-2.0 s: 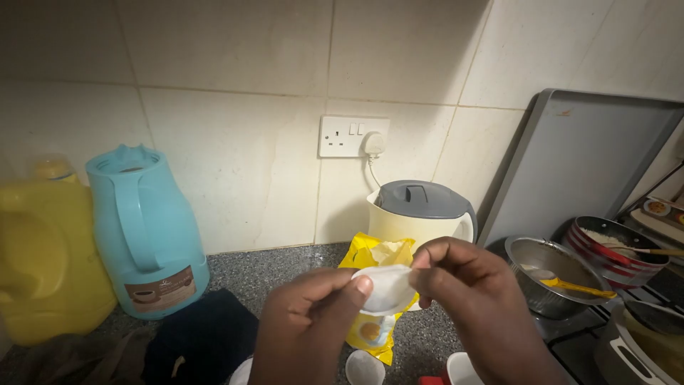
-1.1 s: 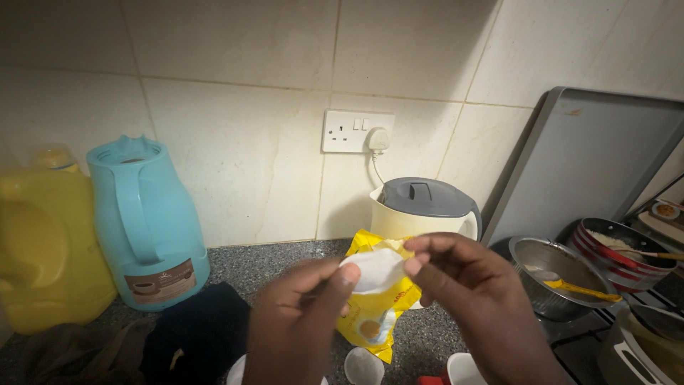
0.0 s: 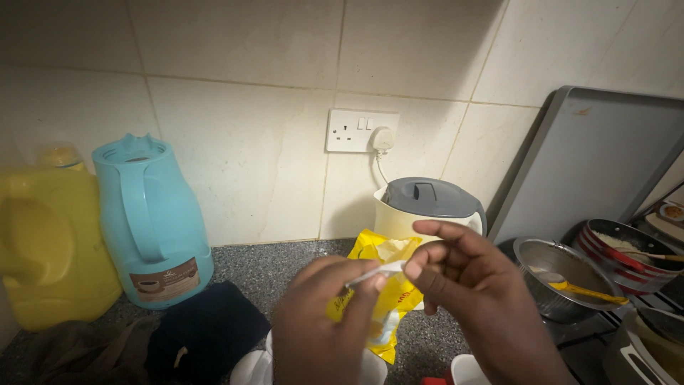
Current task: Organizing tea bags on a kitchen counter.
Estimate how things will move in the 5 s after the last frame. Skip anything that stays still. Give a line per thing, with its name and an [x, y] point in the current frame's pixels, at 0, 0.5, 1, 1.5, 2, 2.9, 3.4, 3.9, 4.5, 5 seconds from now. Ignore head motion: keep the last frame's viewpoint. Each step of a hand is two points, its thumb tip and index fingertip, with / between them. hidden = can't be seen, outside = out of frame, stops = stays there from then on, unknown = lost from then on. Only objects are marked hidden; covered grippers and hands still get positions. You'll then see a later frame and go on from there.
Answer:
round white tea bag: [378, 273] [400, 277] [437, 249] [418, 254] [402, 255] hidden hidden hidden hidden hidden
left hand: [378, 280]/[371, 269] [372, 284]/[372, 282] [357, 278]/[349, 250] [360, 275]/[353, 253] [357, 271]/[343, 251] [327, 269]/[329, 267] [365, 353]/[346, 326] outside outside outside
right hand: [417, 269]/[419, 232] [416, 268]/[413, 269] [445, 237]/[446, 239] [423, 241]/[421, 247] [410, 242]/[415, 241] [400, 251]/[395, 249] [391, 340]/[385, 322] outside outside outside

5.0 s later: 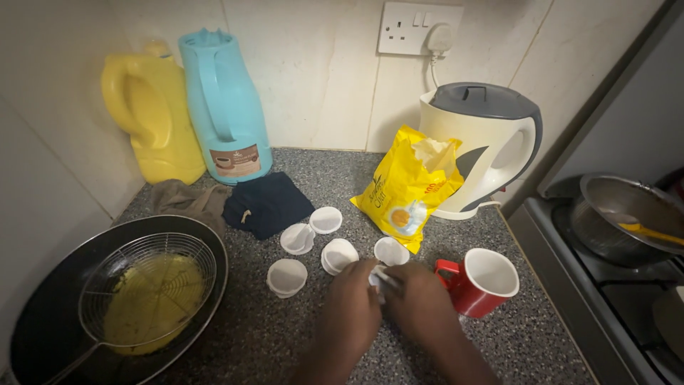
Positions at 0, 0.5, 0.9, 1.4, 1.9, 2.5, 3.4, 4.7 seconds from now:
round white tea bag: [382, 279] [392, 252] [413, 222] [442, 180] [456, 136] [432, 134] [438, 142] [415, 130]
left hand: [373, 290]/[375, 264] [408, 254]/[406, 252] [437, 223]/[443, 223] [460, 175]/[454, 178] [448, 129]/[426, 117] [425, 127]/[422, 124] [418, 131]/[423, 138] [410, 124]/[414, 117]
right hand: [386, 291]/[388, 270] [410, 259]/[408, 241] [442, 234]/[429, 224] [474, 163]/[460, 159] [486, 114]/[472, 123] [450, 115]/[451, 97] [460, 117]/[461, 116] [432, 109]/[426, 104]

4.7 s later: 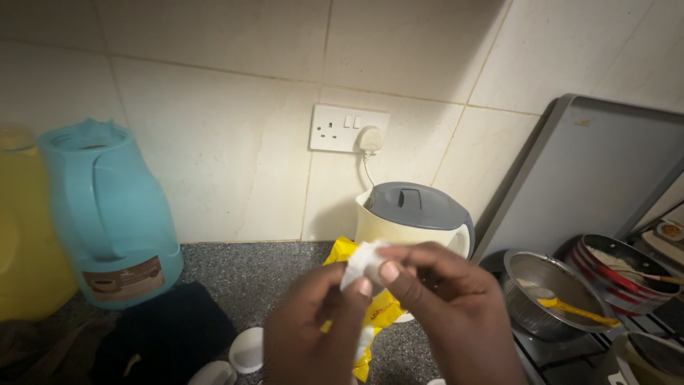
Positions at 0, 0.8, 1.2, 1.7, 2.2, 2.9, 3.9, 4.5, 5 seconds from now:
round white tea bag: [366, 266] [374, 254] [355, 248] [360, 240] [340, 256] [382, 249] [344, 249] [354, 257] [348, 277]
left hand: [364, 286]/[366, 266] [373, 299]/[357, 261] [356, 279]/[355, 264] [359, 288]/[321, 242] [336, 273]/[329, 260] [361, 292]/[336, 244] [318, 269]/[320, 268] [304, 258]/[314, 250] [244, 259]/[344, 248]
right hand: [390, 273]/[379, 258] [380, 265]/[376, 265] [376, 247]/[376, 222] [375, 239]/[381, 245] [362, 238]/[364, 205] [392, 235]/[396, 219] [380, 259]/[371, 232] [367, 237]/[373, 254] [372, 258]/[370, 279]

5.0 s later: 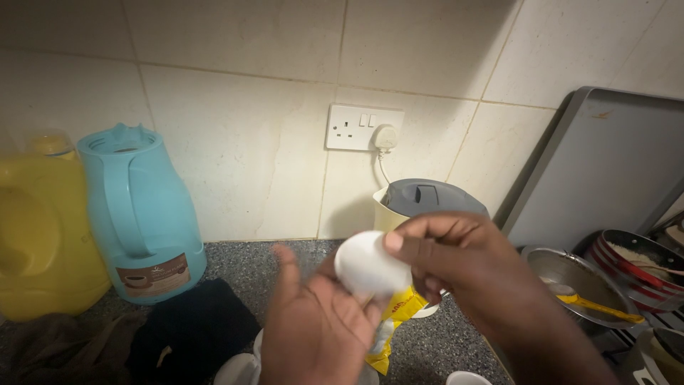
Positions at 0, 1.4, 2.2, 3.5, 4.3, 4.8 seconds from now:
round white tea bag: [373, 264] [349, 280] [352, 275] [354, 273] [380, 282] [360, 300]
left hand: [271, 249]/[365, 240] [325, 250]/[351, 242] [310, 248]/[354, 223] [278, 249]/[364, 236] [300, 248]/[395, 240] [302, 263]/[384, 263]
right hand: [396, 245]/[393, 266] [405, 256]/[398, 238] [391, 248]/[380, 265] [379, 260]/[386, 230] [384, 264]/[395, 260] [364, 299]/[363, 283]

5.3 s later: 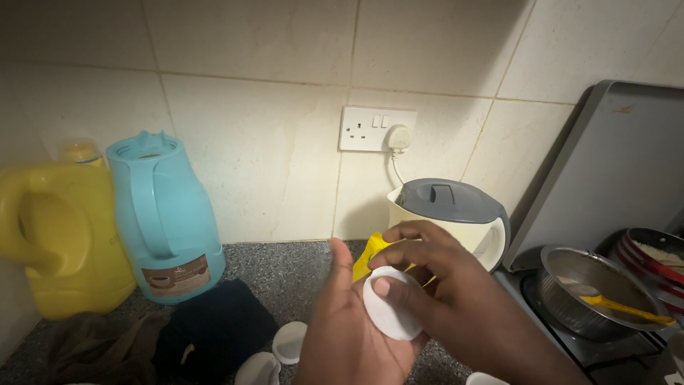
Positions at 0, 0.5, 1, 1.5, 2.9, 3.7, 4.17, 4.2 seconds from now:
round white tea bag: [394, 303] [392, 271] [389, 263] [424, 243] [429, 282] hidden hidden hidden
left hand: [327, 240]/[415, 240] [387, 259]/[410, 245] [378, 251]/[391, 235] [327, 236]/[380, 246] [411, 269]/[394, 252] outside outside outside
right hand: [382, 288]/[376, 268] [403, 255]/[407, 251] [408, 249]/[405, 258] [436, 226]/[441, 235] [435, 258]/[429, 243] [392, 358]/[378, 327] outside/[331, 357] outside/[329, 359]

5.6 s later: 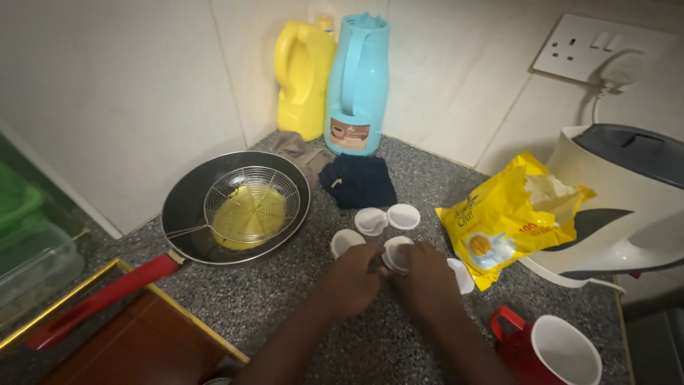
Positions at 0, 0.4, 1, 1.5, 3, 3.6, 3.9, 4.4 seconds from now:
round white tea bag: [398, 252] [396, 250] [395, 247] [393, 247] [367, 267] [359, 297] stops
left hand: [383, 269]/[385, 251] [384, 265]/[386, 253] [377, 259]/[386, 244] [377, 258]/[386, 248] [361, 263]/[359, 263] [329, 265]/[332, 267] [332, 257]/[335, 259] [361, 251]/[365, 249]
right hand: [385, 273]/[399, 249] [400, 267]/[403, 264] [399, 254]/[399, 250] [397, 270]/[397, 255] [383, 259]/[375, 254] [371, 289]/[378, 292] [390, 270]/[390, 270] [412, 280]/[410, 254]

